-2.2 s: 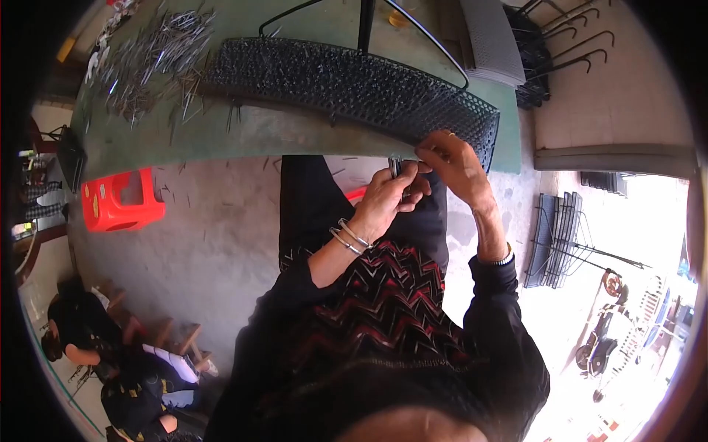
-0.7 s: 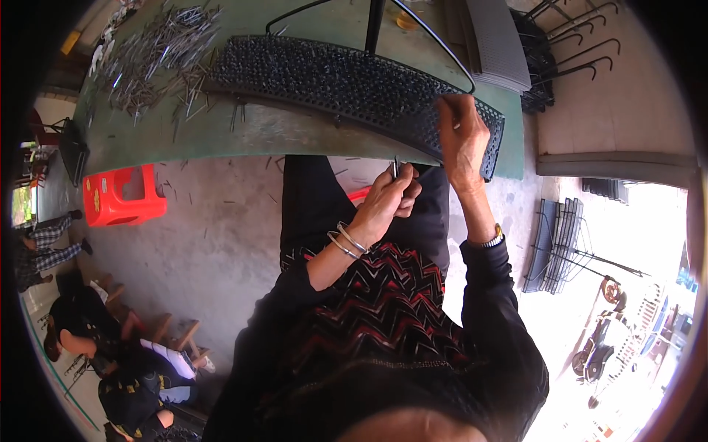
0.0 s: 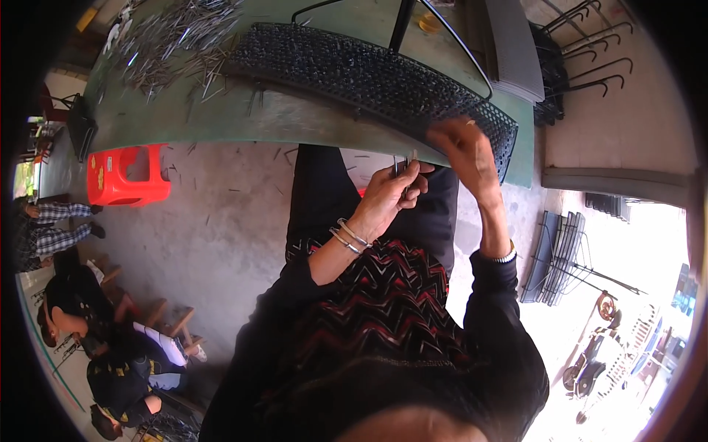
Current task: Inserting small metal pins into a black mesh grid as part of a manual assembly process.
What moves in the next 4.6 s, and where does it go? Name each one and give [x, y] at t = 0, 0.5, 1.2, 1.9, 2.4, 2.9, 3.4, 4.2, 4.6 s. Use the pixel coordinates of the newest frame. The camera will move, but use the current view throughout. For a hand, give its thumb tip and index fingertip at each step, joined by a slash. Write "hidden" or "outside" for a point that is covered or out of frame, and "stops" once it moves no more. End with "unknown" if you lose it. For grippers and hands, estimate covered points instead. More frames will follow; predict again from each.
right hand: [438, 136]/[438, 128] [442, 142]/[441, 138] [453, 102]/[455, 101] [444, 109]/[444, 103] [440, 108]/[441, 102] [433, 142]/[433, 129] [456, 141]/[455, 137] [454, 110]/[454, 102] [445, 111]/[447, 101]

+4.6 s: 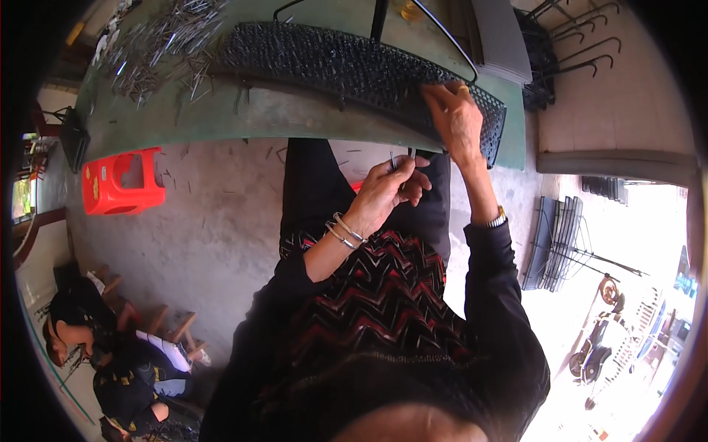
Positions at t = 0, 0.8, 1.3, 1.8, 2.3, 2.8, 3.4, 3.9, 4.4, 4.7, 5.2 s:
left hand: [409, 157]/[424, 165] [385, 145]/[399, 155] [379, 138]/[387, 144] [382, 139]/[392, 147] [385, 136]/[396, 140] [399, 148]/[406, 151] [402, 152]/[417, 162] [405, 153]/[415, 160] [279, 116]/[293, 120] [212, 87]/[210, 89] [201, 57]/[192, 31]
right hand: [429, 95]/[430, 86] [431, 94]/[433, 92] [413, 155]/[407, 135] [404, 169]/[402, 154] [411, 162]/[407, 163] [427, 160]/[427, 156] [424, 99]/[423, 93] [425, 133]/[424, 129] [420, 106]/[420, 100] [423, 111]/[422, 106] [442, 119]/[445, 109]

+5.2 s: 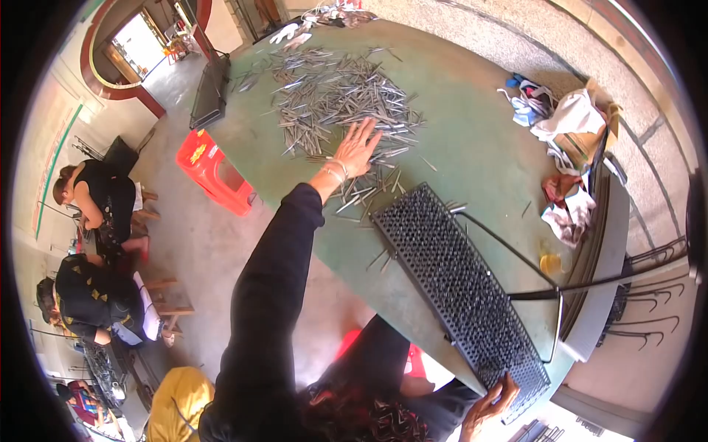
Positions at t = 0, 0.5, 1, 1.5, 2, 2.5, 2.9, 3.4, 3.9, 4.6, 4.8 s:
large bundle of metal pins: hidden hidden hidden hidden [401, 155] [407, 158] [418, 137] [450, 136] [441, 202] [413, 245] [405, 241]
left hand: [370, 163]/[379, 131] [392, 138]/[378, 108] [402, 151]/[386, 140] [395, 137]/[390, 128] [408, 178]/[391, 147] [406, 166]/[388, 158] [424, 144]/[406, 144] [470, 109]/[458, 126] [450, 167]/[451, 186] [424, 251]/[419, 245] [420, 252]/[412, 244]
right hand: [501, 384]/[509, 375] [497, 381]/[507, 377] [500, 380]/[506, 374] [497, 381]/[506, 375] [497, 379]/[507, 371] [496, 379]/[506, 370] [503, 385]/[509, 377] [483, 236]/[483, 219] [497, 215]/[480, 202] [411, 260]/[432, 235] [393, 254]/[420, 233]

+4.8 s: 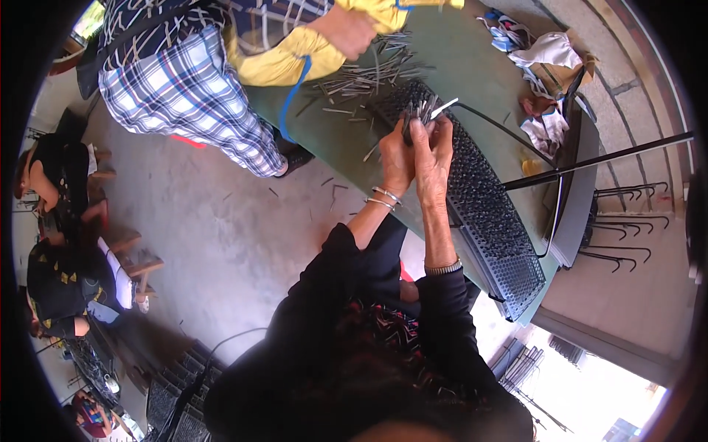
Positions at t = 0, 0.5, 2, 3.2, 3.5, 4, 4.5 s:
large bundle of metal pins: [418, 117] [372, 116] [376, 147] [361, 132] [357, 131] [380, 124] [419, 143]
left hand: [433, 128]/[421, 124] [386, 111]/[389, 119] [360, 116]/[368, 125] [365, 121]/[366, 128] [363, 116]/[364, 123] [398, 121]/[398, 129] [431, 150]/[426, 146]
right hand: [413, 122]/[430, 112] [402, 193]/[414, 169] [418, 174]/[420, 182] [397, 154]/[398, 145] [409, 148]/[408, 138] [434, 148]/[414, 142] [422, 146]/[429, 136]

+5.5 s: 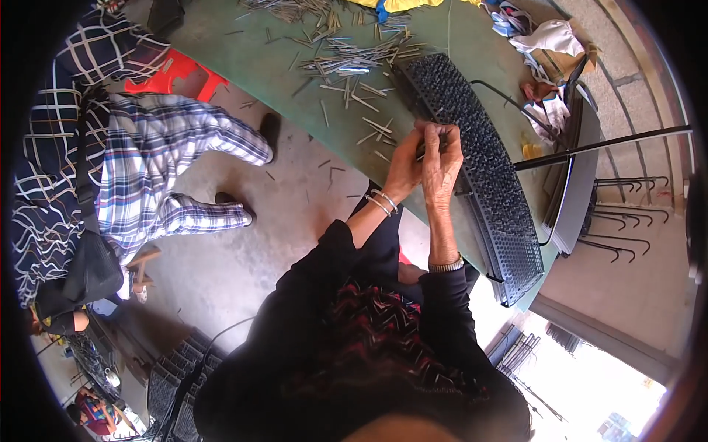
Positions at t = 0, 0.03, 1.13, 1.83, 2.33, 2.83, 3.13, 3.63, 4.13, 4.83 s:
large bundle of metal pins: [421, 149] [421, 151] [430, 162] [424, 162] [414, 148] [400, 145] [373, 166] [368, 187] [366, 185] [368, 178]
left hand: [440, 150]/[434, 133] [440, 151]/[434, 132] [447, 161]/[439, 150] [441, 166]/[435, 154] [433, 147]/[427, 149] [403, 117]/[400, 126] [383, 146]/[383, 151] [376, 167]/[376, 173] [374, 166]/[379, 169] [376, 160]/[380, 163]
right hand: [434, 128]/[427, 127] [436, 130]/[428, 129] [454, 156]/[441, 142] [421, 160]/[438, 130] [464, 161]/[462, 146] [411, 186]/[428, 168] [420, 177]/[422, 172] [392, 148]/[399, 134] [391, 153]/[393, 135] [397, 152]/[399, 138]

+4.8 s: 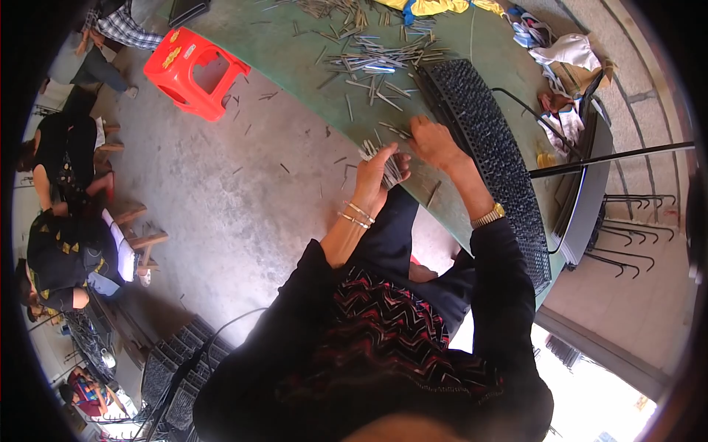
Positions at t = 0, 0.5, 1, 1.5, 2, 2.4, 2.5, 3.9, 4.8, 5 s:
large bundle of metal pins: [383, 164] [382, 149] [390, 130] [382, 116] [409, 156] [429, 200] [428, 212] [406, 195] [396, 186] [389, 187]
left hand: [392, 145]/[396, 149] [390, 129]/[393, 131] [395, 119]/[399, 115] [391, 102]/[395, 100] [413, 145]/[420, 148] [448, 214]/[456, 207] [450, 220]/[455, 214] [411, 176]/[418, 181] [401, 166]/[407, 170] [396, 169]/[400, 175]
right hand: [413, 142]/[416, 129] [411, 133]/[419, 126] [400, 130]/[403, 128] [437, 99]/[401, 94] [440, 120]/[411, 117] [421, 162]/[405, 171] [420, 172]/[405, 183] [431, 170]/[431, 170] [414, 161]/[418, 160] [415, 152]/[419, 151]

